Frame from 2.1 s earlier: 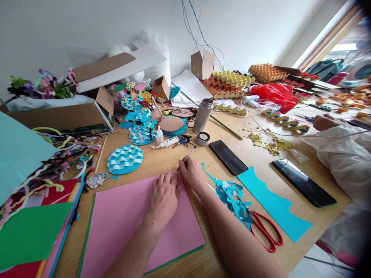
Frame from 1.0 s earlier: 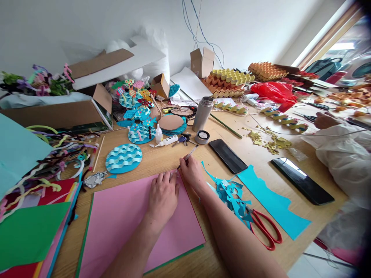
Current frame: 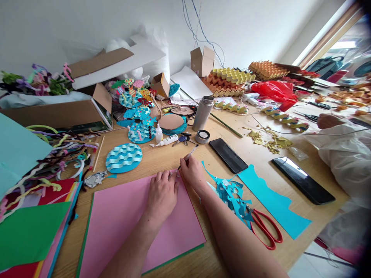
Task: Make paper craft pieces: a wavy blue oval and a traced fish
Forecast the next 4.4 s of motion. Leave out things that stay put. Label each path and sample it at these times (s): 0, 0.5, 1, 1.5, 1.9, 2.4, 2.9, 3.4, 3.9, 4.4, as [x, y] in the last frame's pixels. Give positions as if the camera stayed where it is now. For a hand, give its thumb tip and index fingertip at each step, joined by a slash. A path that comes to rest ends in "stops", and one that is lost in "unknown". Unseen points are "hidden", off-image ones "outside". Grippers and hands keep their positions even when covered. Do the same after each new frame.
white pen with black tip: [187, 158] [185, 159] [190, 166] [192, 169] [192, 169] [191, 170] [191, 170] [191, 170] [189, 165] [189, 165]
right hand: [183, 159]/[182, 164] [181, 162]/[182, 167] [181, 167]/[183, 172] [180, 167]/[183, 173] [180, 168]/[183, 173] [180, 168]/[183, 173] [180, 169]/[183, 175] [180, 171]/[182, 175] [180, 166]/[181, 173] [180, 166]/[181, 174]

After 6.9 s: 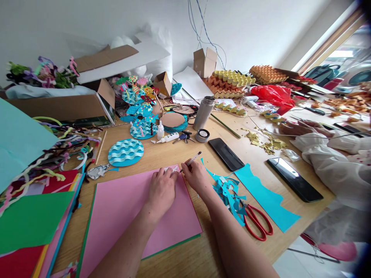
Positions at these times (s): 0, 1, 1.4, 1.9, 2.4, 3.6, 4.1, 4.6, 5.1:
white pen with black tip: [191, 162] [191, 162] [191, 162] [193, 161] [185, 166] [180, 170] [183, 168] [185, 166] [186, 167]
left hand: [173, 180]/[179, 174] [172, 180]/[180, 174] [171, 180]/[180, 173] [168, 180]/[178, 167] [160, 179]/[172, 163] [160, 179]/[173, 165] [160, 179]/[174, 167] stops
right hand: [184, 165]/[184, 172] [184, 164]/[184, 171] [184, 165]/[184, 172] [184, 163]/[185, 169] [176, 170]/[176, 173] [174, 173]/[171, 174] [176, 171]/[175, 174] [179, 169]/[178, 172] [181, 168]/[179, 171]

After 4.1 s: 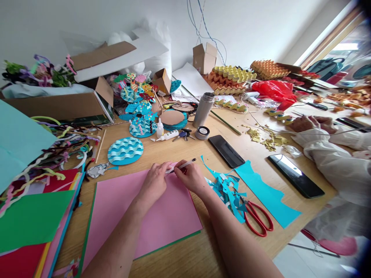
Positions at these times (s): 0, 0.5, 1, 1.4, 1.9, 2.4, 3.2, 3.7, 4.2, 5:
white pen with black tip: [183, 166] [184, 164] [186, 164] [186, 164] [186, 164] [187, 164] [190, 163] [190, 163] [196, 160] [174, 149]
left hand: [160, 177]/[174, 165] [160, 177]/[175, 165] [162, 176]/[176, 165] [164, 175]/[176, 166] [165, 175]/[176, 167] [168, 174]/[177, 169] [169, 175]/[179, 170] [168, 175]/[179, 171] [169, 178]/[178, 171] [174, 182]/[176, 168]
right hand: [176, 169]/[174, 172] [179, 167]/[177, 170] [181, 166]/[178, 169] [180, 165]/[179, 169] [180, 166]/[178, 169] [181, 166]/[180, 169] [184, 165]/[183, 170] [185, 165]/[185, 170] [187, 161]/[186, 165] [165, 148]/[169, 154]

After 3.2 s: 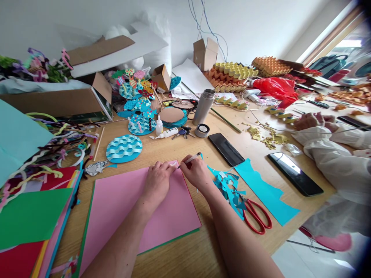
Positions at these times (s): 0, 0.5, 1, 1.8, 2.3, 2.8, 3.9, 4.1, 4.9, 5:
white pen with black tip: [189, 161] [189, 161] [196, 158] [173, 146] [161, 154] [163, 152] [159, 156] stops
left hand: [168, 173]/[178, 168] [167, 173]/[178, 169] [168, 176]/[177, 169] [173, 180]/[175, 166] [175, 179]/[173, 165] [176, 178]/[173, 165] [177, 181]/[176, 169] [178, 182]/[176, 170] [176, 179]/[175, 167] [177, 179]/[175, 167]
right hand: [183, 163]/[182, 167] [184, 163]/[184, 168] [186, 159]/[185, 163] [163, 146]/[168, 152] [156, 153]/[160, 159] [158, 155]/[160, 160] [154, 161]/[156, 165] stops

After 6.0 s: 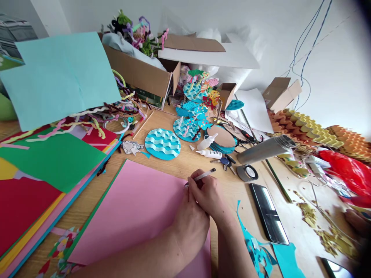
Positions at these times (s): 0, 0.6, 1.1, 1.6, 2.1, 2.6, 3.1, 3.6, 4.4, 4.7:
white pen with black tip: [201, 177] [200, 177] [200, 178] [199, 177] [200, 178] [202, 177] [246, 183] [296, 250] [206, 209] [205, 209]
left hand: [199, 209]/[201, 200] [198, 210]/[202, 198] [197, 211]/[202, 199] [197, 211]/[203, 201] [197, 211]/[202, 202] [199, 212]/[203, 198] [199, 214]/[207, 194] [195, 198]/[212, 181] stops
right hand: [190, 178]/[190, 184] [190, 179]/[191, 185] [189, 179]/[191, 185] [189, 179]/[190, 185] [190, 179]/[190, 185] [190, 178]/[192, 184] [226, 174]/[224, 180] [270, 228]/[262, 227] [198, 204]/[193, 196] [198, 202]/[192, 195]

